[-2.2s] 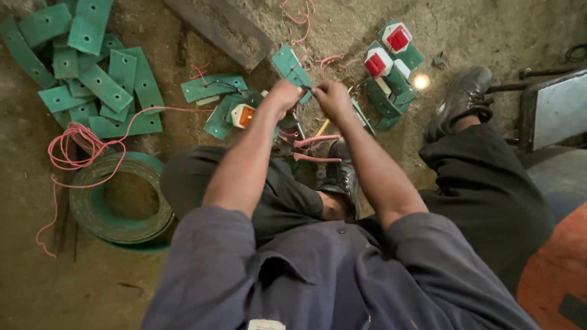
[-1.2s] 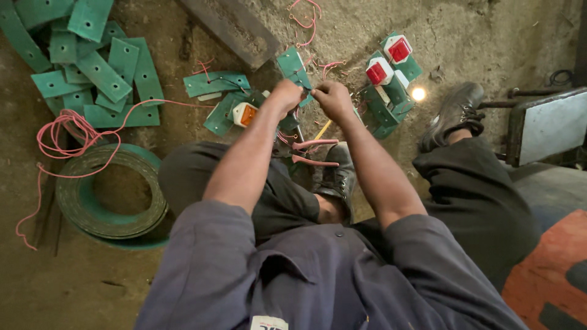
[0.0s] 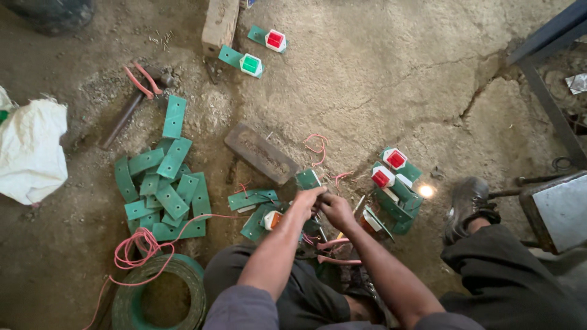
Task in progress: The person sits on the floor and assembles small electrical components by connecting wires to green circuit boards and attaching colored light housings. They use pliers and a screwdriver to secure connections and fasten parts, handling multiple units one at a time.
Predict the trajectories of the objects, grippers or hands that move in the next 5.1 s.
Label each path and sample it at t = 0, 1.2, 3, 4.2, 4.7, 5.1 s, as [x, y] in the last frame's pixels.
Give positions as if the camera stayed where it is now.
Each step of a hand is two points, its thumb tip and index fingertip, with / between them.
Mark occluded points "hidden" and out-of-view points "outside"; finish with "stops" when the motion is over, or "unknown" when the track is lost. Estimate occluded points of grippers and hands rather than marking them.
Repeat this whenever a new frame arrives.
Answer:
green plate with lamp housing and wires: [308, 180] [309, 181] [311, 184] hidden [273, 202] [273, 202]
green plate with orange lamp housing: [374, 221] [374, 221] [374, 221] [362, 212] [325, 205] [327, 206]
left hand: [327, 186]/[324, 194] [318, 203]/[312, 204] unknown
right hand: [321, 204]/[319, 200] [315, 195]/[313, 197] [307, 206]/[325, 187] [362, 223]/[372, 213] [333, 220]/[328, 209] [338, 219]/[327, 202]

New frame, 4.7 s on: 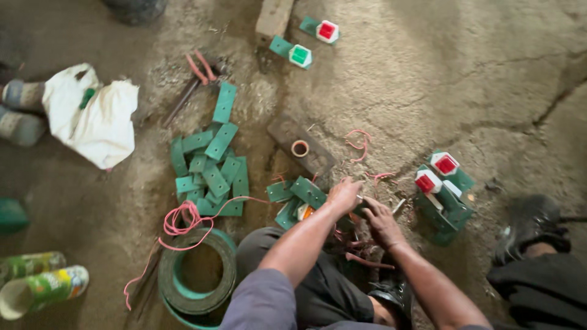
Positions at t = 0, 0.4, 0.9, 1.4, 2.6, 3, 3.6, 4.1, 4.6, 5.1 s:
green plate with orange lamp housing: [360, 204] [362, 204] [363, 198] [362, 199] [362, 203] [375, 203] [367, 205] [360, 199] stops
short pink wire piece: [378, 177] [378, 177] [378, 177] [378, 177] [395, 186] [372, 204] [377, 198] [363, 212] [361, 212] [361, 219]
left hand: [358, 200]/[358, 190] [363, 206]/[362, 198] [346, 200]/[351, 197] [344, 203]/[347, 200] [346, 185]/[346, 185] [373, 206]/[367, 202] [364, 202]/[363, 197] [360, 217]/[355, 213] [360, 218]/[358, 216] [362, 219]/[362, 213]
right hand: [368, 221]/[363, 208] [372, 219]/[363, 201] [356, 208]/[359, 198] [361, 201]/[360, 200] [393, 189]/[393, 190] [378, 206]/[379, 203] [389, 204]/[386, 199] [378, 214]/[375, 200] [366, 209]/[366, 208] [365, 220]/[364, 218]

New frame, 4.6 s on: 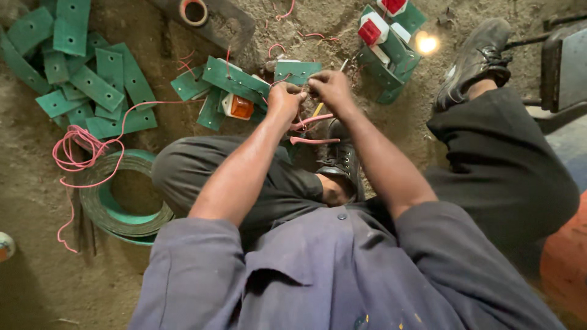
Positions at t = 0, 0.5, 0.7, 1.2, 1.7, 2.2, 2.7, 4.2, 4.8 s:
left hand: [305, 94]/[302, 92] [308, 94]/[307, 88] [309, 92]/[310, 86] [310, 90]/[312, 86] stops
right hand: [310, 82]/[311, 80] [311, 94]/[310, 93] [311, 93]/[310, 92] [314, 91]/[315, 91] stops

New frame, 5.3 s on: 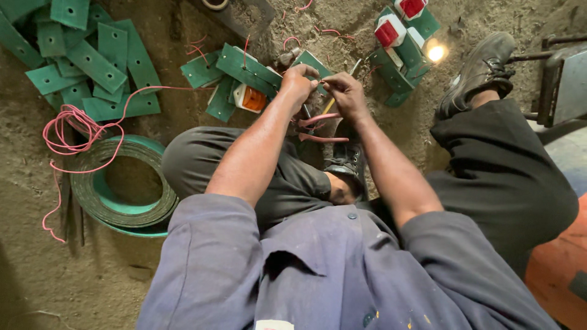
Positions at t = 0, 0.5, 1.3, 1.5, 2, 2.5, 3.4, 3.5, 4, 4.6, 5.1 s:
green plate with orange lamp housing: [313, 66] [308, 67] [306, 75] [304, 75] [298, 74] [297, 74] [302, 70] stops
roll of black tape: [215, 3] [215, 3] outside outside hidden hidden [297, 87] [302, 89] [305, 91] [312, 103] [310, 101]
short pink wire piece: [321, 82] [318, 100] [314, 125] [315, 125] [312, 119] [302, 119] [320, 110] [320, 111] [318, 113] stops
left hand: [317, 83]/[318, 75] [319, 89]/[313, 79] [234, 11]/outside [229, 11]/outside [424, 225]/[465, 193] [374, 304]/[403, 299] [302, 94]/[297, 88] [305, 96]/[300, 91] [308, 98]/[304, 96] [318, 85]/[315, 90] [319, 84]/[310, 92]
right hand: [324, 87]/[322, 81] [322, 75]/[316, 81] [310, 84]/[309, 91] [307, 85]/[307, 91] [310, 92]/[306, 90] [303, 94]/[301, 95] [315, 93]/[313, 89] [314, 93]/[312, 88] [315, 93]/[312, 91] [316, 98]/[310, 100] [310, 105]/[309, 107]

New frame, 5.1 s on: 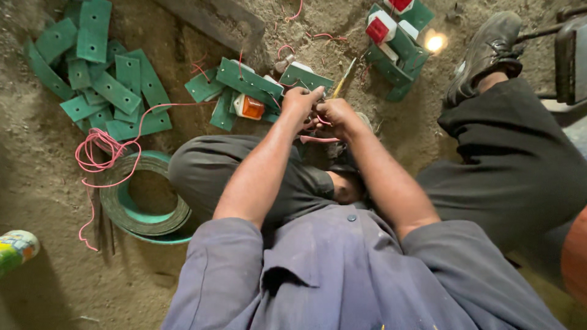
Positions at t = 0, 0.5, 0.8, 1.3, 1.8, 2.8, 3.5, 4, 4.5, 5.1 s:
roll of black tape: [315, 106] [316, 101] [317, 98] [317, 100] [316, 100] [320, 92] [320, 99] [326, 86] [321, 102] [318, 102]
left hand: [322, 89]/[314, 97] [313, 98]/[308, 100] [322, 86]/[320, 92] [321, 90]/[318, 101] [318, 83]/[318, 91] [325, 84]/[322, 92] [321, 91]/[319, 99] [327, 81]/[328, 88] [330, 83]/[326, 96] [326, 83]/[325, 98]
right hand: [316, 110]/[315, 112] [319, 100]/[321, 102] [323, 105]/[321, 104] [323, 96]/[323, 103] [327, 96]/[326, 97] [335, 90]/[336, 90] [328, 95]/[325, 101] [327, 97]/[327, 92] [329, 94]/[330, 94] [322, 102]/[319, 103]

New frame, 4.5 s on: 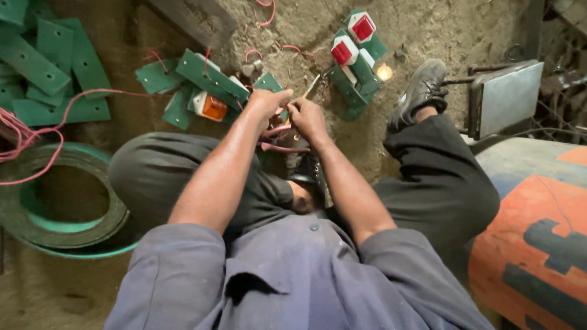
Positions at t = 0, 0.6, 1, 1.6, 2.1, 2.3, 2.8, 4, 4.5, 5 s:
green plate with orange lamp housing: [269, 85] [266, 87] [273, 95] [270, 91] [272, 87] [272, 86] [270, 88] [265, 95] [266, 98] [276, 89]
roll of black tape: [283, 111] [280, 111] hidden hidden hidden hidden hidden hidden outside outside
short pink wire piece: hidden hidden [292, 127] [284, 128] [279, 129] [278, 127] [285, 129] [267, 139] hidden hidden
left hand: [289, 93]/[284, 105] [286, 92]/[283, 107] [288, 102]/[278, 117] [285, 109]/[276, 122] [281, 115]/[273, 117] [276, 106]/[268, 106] [283, 108]/[273, 116] [203, 12]/outside [244, 33]/[231, 1] [252, 53]/outside
right hand: [288, 104]/[289, 104] [280, 110]/[277, 111] [299, 100]/[298, 99] [283, 104]/[286, 102] [279, 103]/[278, 103] [278, 105]/[275, 105] [274, 111]/[276, 111] [270, 109]/[270, 111] [269, 120]/[282, 97] [280, 110]/[290, 86]

